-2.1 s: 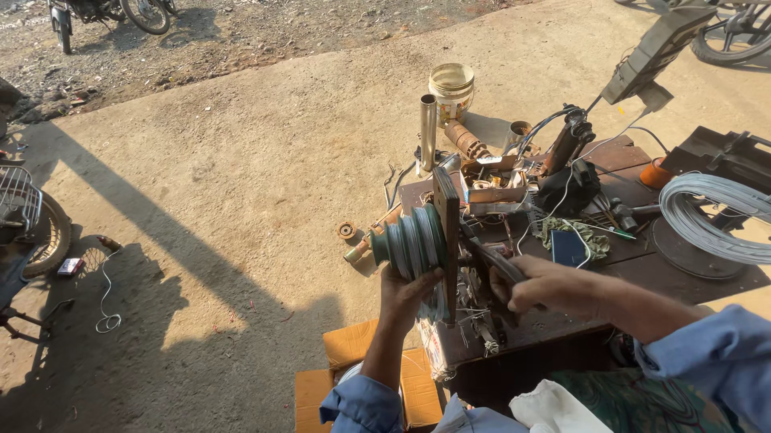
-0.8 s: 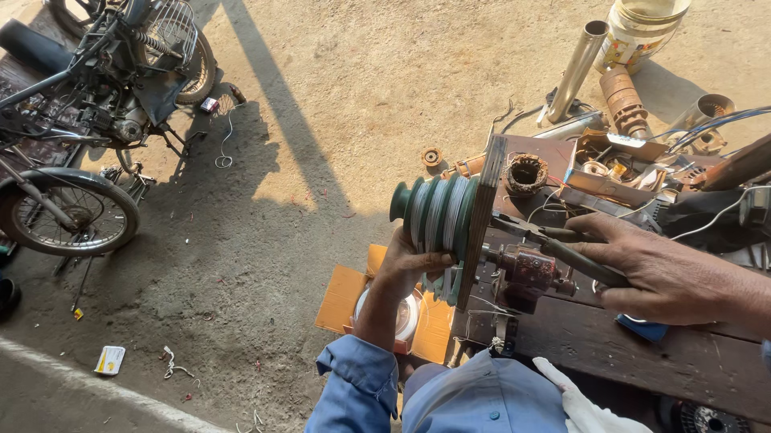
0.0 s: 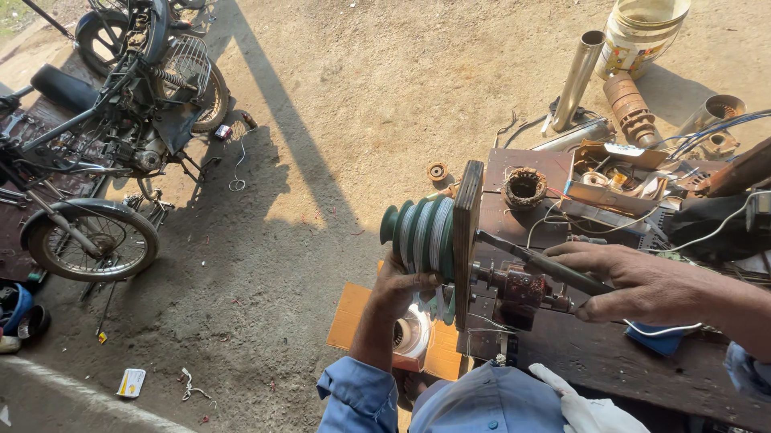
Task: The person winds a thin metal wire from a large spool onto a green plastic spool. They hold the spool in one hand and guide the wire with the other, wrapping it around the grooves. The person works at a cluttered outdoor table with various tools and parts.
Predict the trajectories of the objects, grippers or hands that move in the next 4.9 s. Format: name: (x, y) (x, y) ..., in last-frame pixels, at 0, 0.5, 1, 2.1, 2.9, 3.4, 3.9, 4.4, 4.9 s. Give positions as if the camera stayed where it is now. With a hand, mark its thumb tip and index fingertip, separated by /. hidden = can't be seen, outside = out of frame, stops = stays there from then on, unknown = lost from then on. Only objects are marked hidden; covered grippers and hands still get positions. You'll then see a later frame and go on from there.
dark-handled pliers: (536, 260) (596, 267) (579, 314) (607, 345) stops
left hand: (436, 280)/(435, 258) (443, 278)/(440, 254) (437, 278)/(433, 256) (426, 270)/(436, 253) (422, 270)/(435, 258) (424, 269)/(436, 260) (425, 267)/(437, 258) (431, 265)/(439, 255) (416, 262)/(426, 249)
right hand: (577, 319)/(536, 271) (591, 303)/(590, 281) (580, 325)/(595, 312) (487, 239)/(489, 227) (478, 238)/(481, 231) (482, 237)/(483, 233) (508, 230)/(513, 217) (489, 242)/(487, 227) (485, 247)/(488, 232)

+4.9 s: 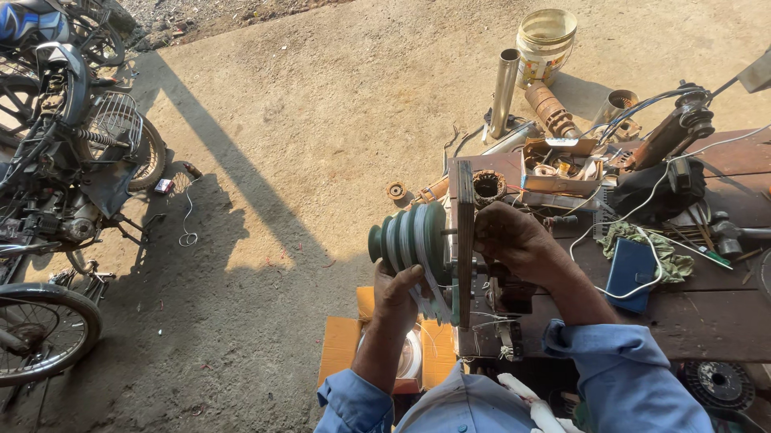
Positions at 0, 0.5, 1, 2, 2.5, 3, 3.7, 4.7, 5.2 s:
green stepped plastic spool: (408, 242) (401, 246) (405, 253) (389, 281) (359, 283) (402, 248) (418, 243) stops
wound silver-white wire coil: (416, 250) (409, 258) (415, 267) (402, 286) (372, 293) (411, 276) (427, 271) (427, 265) (425, 263)
left hand: (418, 271)/(423, 258) (406, 273)/(416, 266) (410, 270)/(418, 273) (419, 300)/(413, 293) (383, 306)/(383, 296) (418, 264)/(421, 263) (436, 265)/(438, 262) stops

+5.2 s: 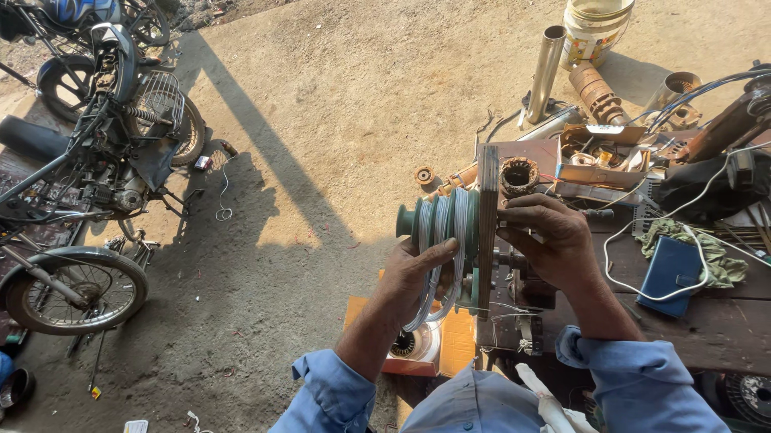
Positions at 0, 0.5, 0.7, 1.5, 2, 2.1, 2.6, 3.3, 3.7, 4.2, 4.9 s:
wound silver-white wire coil: (441, 247) (440, 248) (441, 249) (439, 249) (441, 245) (442, 245) (440, 247) (443, 250) (447, 249) (437, 262) (451, 247)
left hand: (453, 245)/(454, 251) (452, 245)/(453, 253) (451, 245)/(454, 254) (451, 244)/(456, 255) (450, 245)/(453, 256) (450, 246)/(453, 259) (451, 245)/(455, 257) (448, 248)/(456, 255) (447, 248)/(456, 247) (396, 250)/(392, 227) (453, 243)/(455, 242)
right hand: (501, 232)/(501, 215) (501, 220)/(499, 225) (513, 210)/(505, 221) (506, 227)/(504, 221) (503, 214)/(505, 225) (504, 209)/(507, 229) (506, 215)/(501, 222) (515, 208)/(512, 224) (511, 203)/(507, 222) (494, 274)/(498, 271) (435, 276)/(432, 262)

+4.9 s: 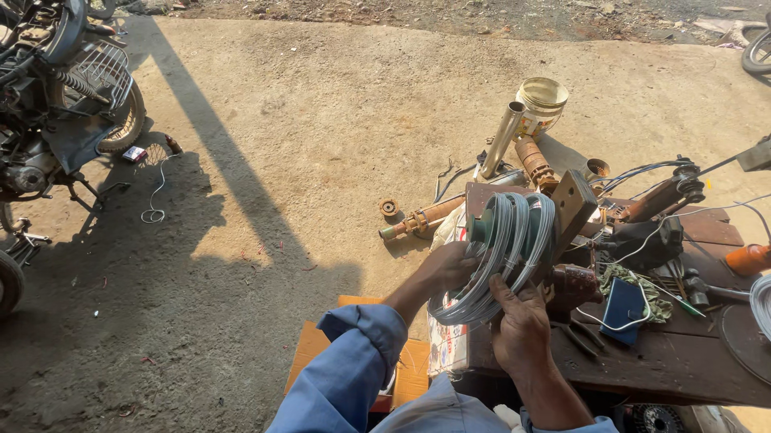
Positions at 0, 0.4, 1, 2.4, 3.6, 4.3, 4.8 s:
green stepped plastic spool: (512, 226) (512, 226) (512, 226) (521, 228) (524, 217) (529, 213) (527, 227)
wound silver-white wire coil: (496, 259) (471, 239) (376, 275) (494, 353) (483, 340) (488, 336) (488, 366)
wooden winder arm with holes: (566, 223) (566, 223) (566, 223) (560, 225) (577, 196) (585, 189) (572, 202)
left hand: (486, 258)/(481, 259) (477, 242)/(484, 237) (416, 299)/(427, 275) (547, 254)/(536, 240) (576, 256)/(541, 214) (577, 252)/(547, 212) (563, 258)/(550, 246)
right hand: (497, 279)/(493, 267) (469, 264)/(460, 258) (412, 319)/(403, 314) (561, 245)/(563, 223) (571, 226)/(567, 206) (575, 230)/(572, 211) (602, 226)/(592, 238)

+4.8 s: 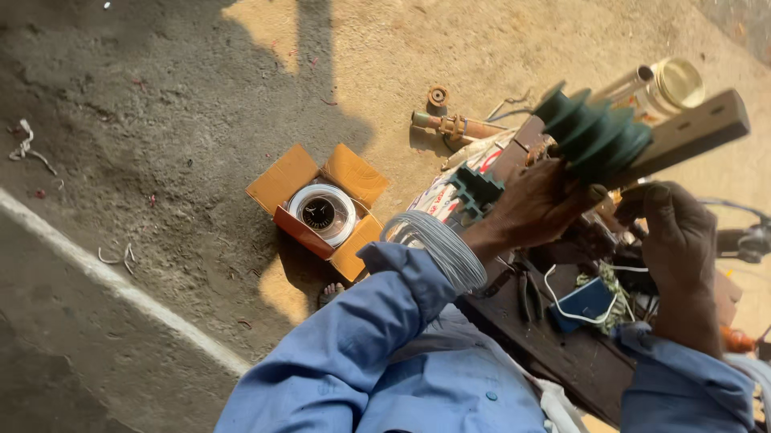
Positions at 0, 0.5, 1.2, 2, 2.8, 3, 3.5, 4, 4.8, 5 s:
green stepped plastic spool: (595, 135) (581, 129) (560, 125) (550, 125) (558, 129) (577, 126) (581, 115) stops
wound silver-white wire coil: (440, 248) (468, 262) (476, 254) (465, 251) (462, 251) (453, 255) (337, 275) (297, 293) (271, 180) (279, 156)
dark-handled pliers: (528, 292) (541, 281) (710, 244) (698, 188) (675, 202) (700, 256) (530, 303) (523, 336) hidden hidden
wooden winder arm with holes: (663, 147) (591, 144) (549, 146) (537, 150) (545, 153) (552, 151) (539, 182) stops
left hand: (604, 191)/(594, 178) (588, 198)/(576, 194) (583, 190)/(557, 199) (569, 192)/(549, 196) (579, 189)/(560, 190) (572, 209)/(571, 167) (447, 201)/(448, 179) (394, 188)/(393, 177) (228, 192)/(249, 191) (148, 101)/(171, 77)
right hand: (665, 195)/(637, 205) (518, 291)/(534, 291) (653, 276)/(672, 262) (653, 215)/(674, 192) (635, 254)/(644, 216) (639, 274)/(660, 258) (505, 327)/(520, 313) (321, 360)/(329, 292) (282, 193)/(288, 178) (280, 173)/(286, 159)

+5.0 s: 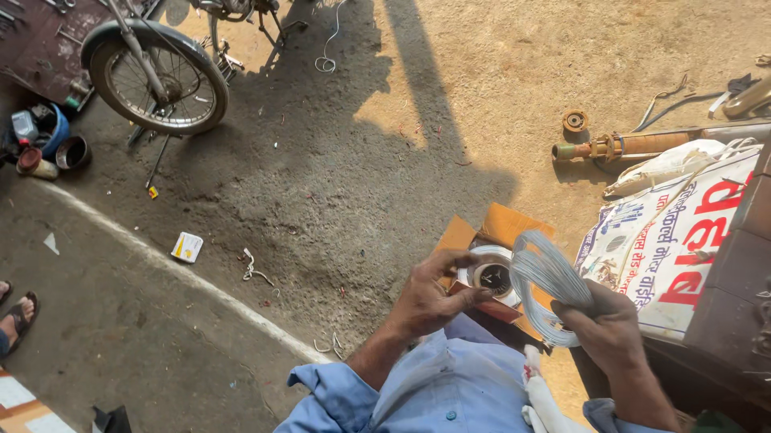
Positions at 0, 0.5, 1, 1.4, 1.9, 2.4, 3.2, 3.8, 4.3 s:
wound silver-white wire coil: (549, 286) (522, 174) (658, 113) (737, 139) outside outside outside outside outside
left hand: (489, 297)/(480, 259) (510, 167)/(523, 158) (672, 69)/(674, 80) outside outside outside outside outside outside
right hand: (560, 306)/(557, 288) (537, 196)/(530, 181) (652, 146)/(660, 142) (674, 200)/(699, 202) (698, 253)/(732, 276) outside outside outside outside

